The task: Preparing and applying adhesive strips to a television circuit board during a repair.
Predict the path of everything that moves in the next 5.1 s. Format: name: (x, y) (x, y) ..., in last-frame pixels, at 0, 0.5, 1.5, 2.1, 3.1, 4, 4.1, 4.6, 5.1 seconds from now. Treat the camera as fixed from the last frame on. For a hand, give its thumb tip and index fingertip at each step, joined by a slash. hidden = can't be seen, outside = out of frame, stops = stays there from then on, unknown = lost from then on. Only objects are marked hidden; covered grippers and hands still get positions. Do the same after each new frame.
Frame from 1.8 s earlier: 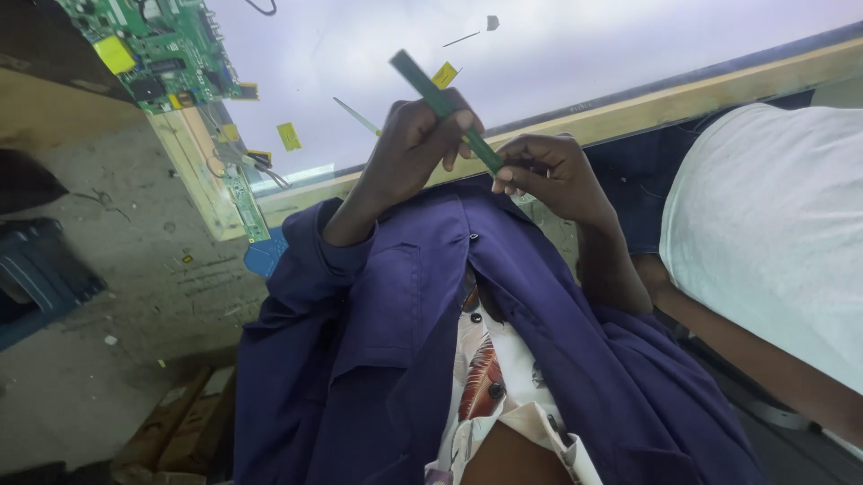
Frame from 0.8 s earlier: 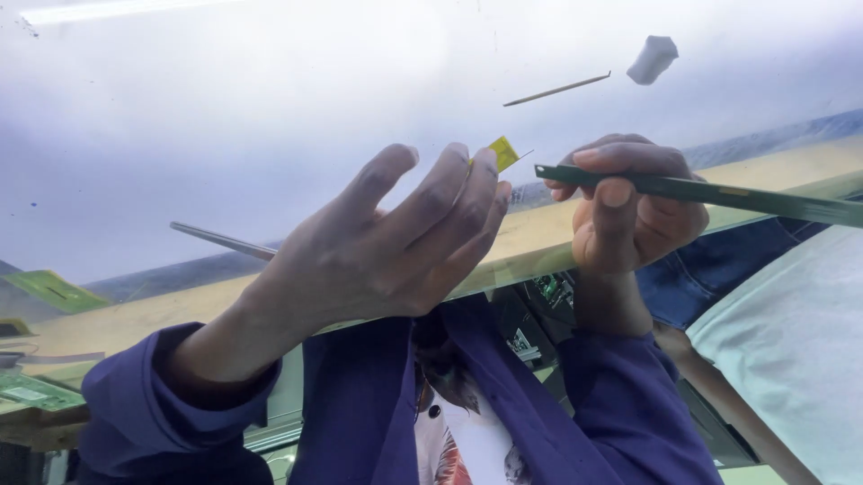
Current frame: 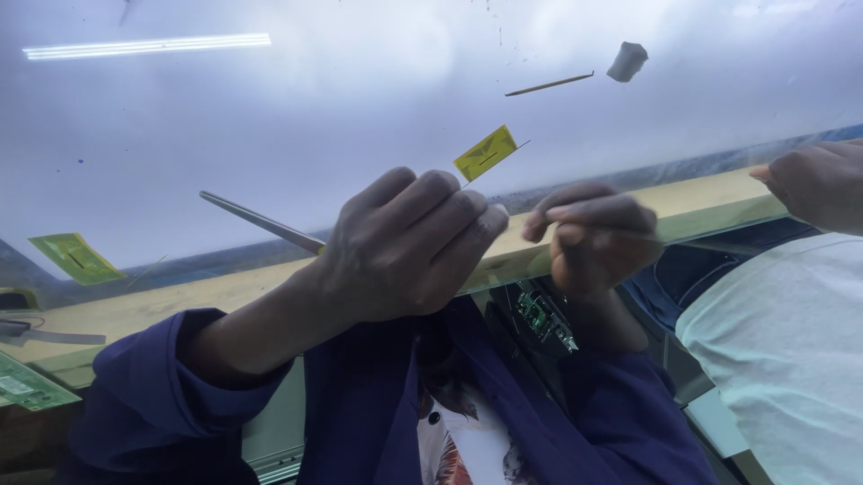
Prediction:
left hand: (490, 203)/(490, 215) (469, 172)/(513, 149) (475, 163)/(495, 144) (477, 163)/(490, 145) (479, 162)/(472, 156) (473, 162)/(495, 143) stops
right hand: (565, 233)/(562, 218) (546, 157)/(555, 152) (554, 147)/(545, 150) (552, 147)/(546, 149) (552, 149)/(543, 151) (547, 153)/(543, 151) (548, 150)/(544, 149) (565, 148)/(564, 146) (560, 149)/(558, 148)

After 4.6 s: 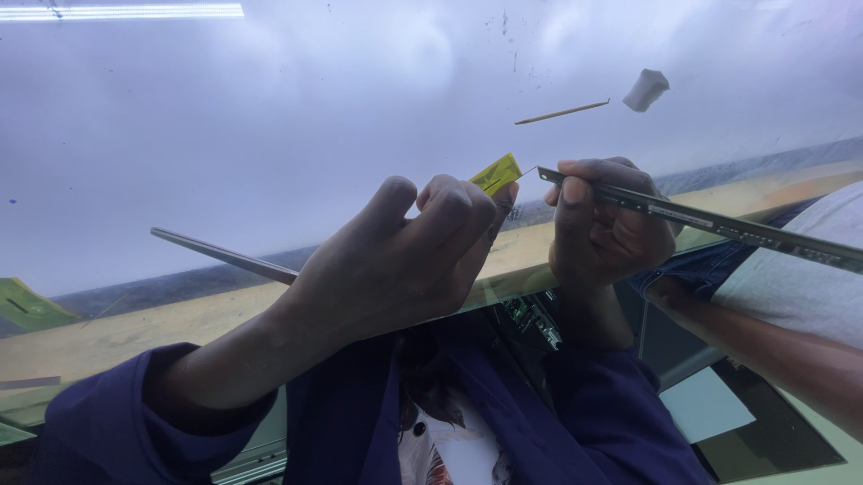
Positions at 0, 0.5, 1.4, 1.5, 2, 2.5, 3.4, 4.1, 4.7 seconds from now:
long narrow green circuit board strip: (735, 228) (725, 236) (724, 266) (713, 270) (702, 277) (698, 263) (639, 277) (691, 262) (739, 208)
small yellow-green flex film with adhesive strip: (495, 175) (495, 175) (495, 175) (489, 188) hidden hidden (497, 207) (502, 183) (500, 181)
left hand: (467, 193)/(512, 174) (474, 195)/(508, 175) (470, 200)/(496, 206) (476, 199)/(506, 207) (428, 188)/(532, 166) (420, 206)/(546, 179) (426, 181)/(450, 226) (454, 211)/(453, 252) (471, 203)/(492, 179)
right hand: (576, 178)/(573, 174) (570, 179)/(566, 175) (576, 230)/(567, 220) (567, 232)/(558, 224) (552, 248)/(534, 241) (549, 256)/(529, 244) (490, 296)/(478, 285) (533, 253)/(515, 247) (575, 170)/(573, 171)

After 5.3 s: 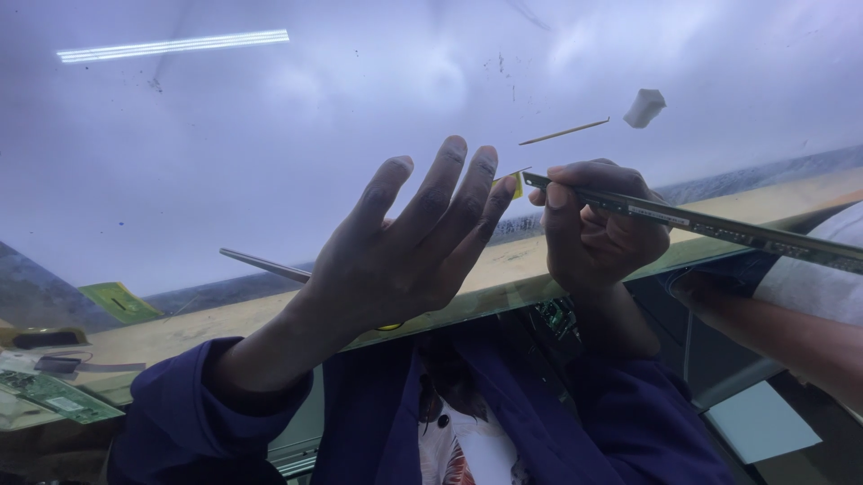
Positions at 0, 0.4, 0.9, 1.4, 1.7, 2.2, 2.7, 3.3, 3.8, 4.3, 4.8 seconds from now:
long narrow green circuit board strip: (721, 229) (714, 225) (711, 226) (710, 231) (705, 234) (711, 231) (699, 236) (708, 236) (695, 238) (711, 236) (711, 237)
left hand: (477, 213)/(510, 176) (483, 205)/(510, 169) (488, 200)/(508, 164) (488, 202)/(507, 167) (487, 204)/(506, 167) (490, 199)/(506, 165) (485, 202)/(508, 168) (490, 198)/(506, 164) (484, 204)/(506, 167) (490, 199)/(507, 167) (492, 198)/(506, 168)

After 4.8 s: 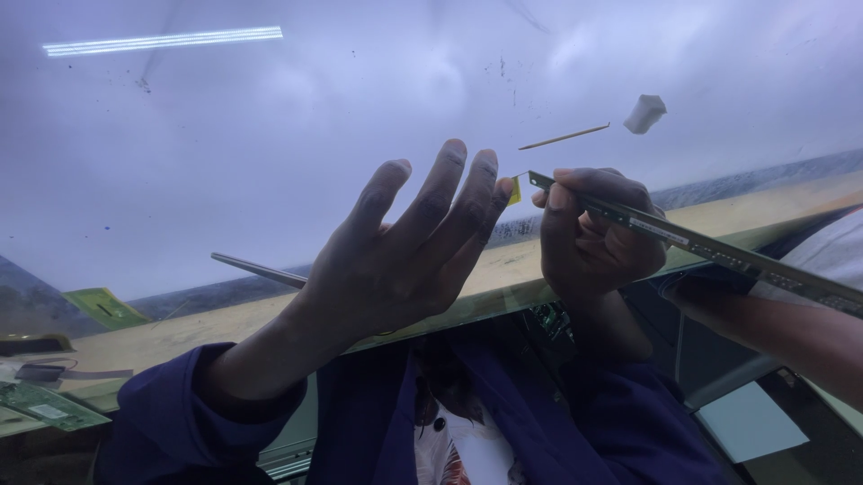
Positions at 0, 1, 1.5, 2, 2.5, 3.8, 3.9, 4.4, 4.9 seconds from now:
long narrow green circuit board strip: (708, 248) (708, 222) (705, 220) (712, 207) (768, 140) (779, 69) stops
small yellow-green flex film with adhesive strip: (511, 191) (511, 191) (511, 191) (511, 191) (511, 191) (467, 219) (465, 220) (466, 231) (460, 252)
left hand: (488, 204)/(502, 174) (479, 199)/(494, 203) (431, 197)/(462, 207) (378, 208)/(444, 219) (350, 245)/(412, 241) (340, 253)/(394, 257) (335, 252)/(395, 260) (341, 243)/(394, 260) (341, 247)/(398, 265)
right hand: (560, 181)/(566, 181) (575, 190)/(575, 187) (574, 195)/(575, 186) (611, 223)/(580, 209) (759, 227)/(726, 188) (445, 234)/(504, 223) (444, 236)/(502, 222) (447, 240)/(505, 239) (474, 255)/(495, 265)

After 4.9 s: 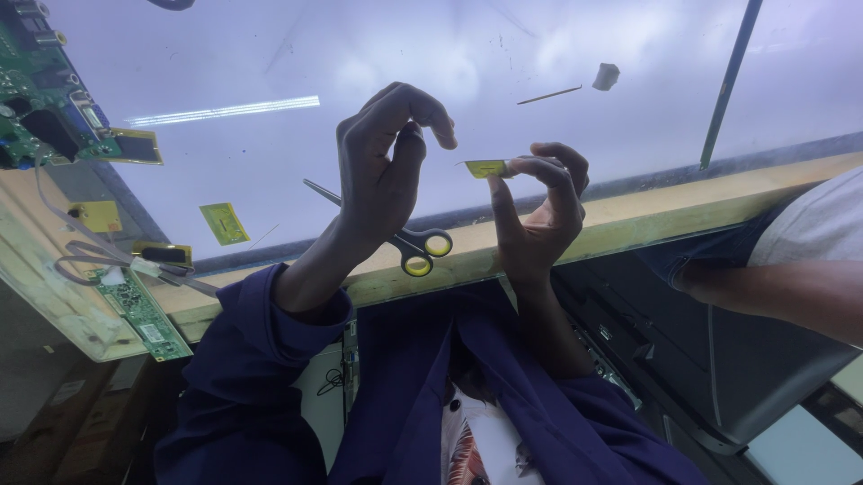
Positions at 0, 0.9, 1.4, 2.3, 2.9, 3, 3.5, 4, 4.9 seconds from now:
small yellow-green flex film with adhesive strip: (485, 168) (673, 357) outside outside outside outside outside outside outside
left hand: (409, 139)/(447, 142) (666, 286)/(607, 243) outside outside outside outside outside outside outside
right hand: (496, 171)/(511, 170) (689, 377)/(697, 376) outside outside outside outside outside outside outside

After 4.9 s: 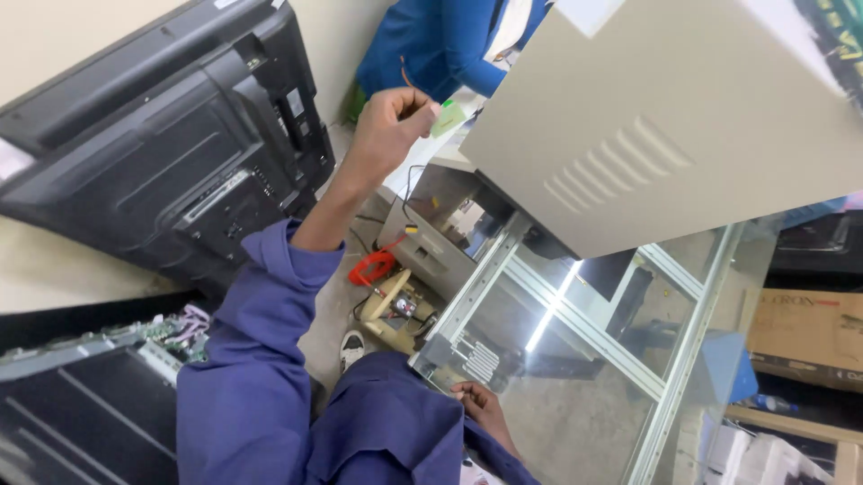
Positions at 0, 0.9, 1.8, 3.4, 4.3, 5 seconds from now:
small yellow-green flex film with adhesive strip: (446, 119) outside outside outside hidden hidden
left hand: (438, 106)/(425, 129) outside outside outside outside (513, 423)/(514, 427)
right hand: (459, 391)/(452, 392) (447, 368)/(442, 369) (447, 367)/(443, 368) (460, 372)/(454, 373) (464, 390)/(459, 386) outside/(577, 475)

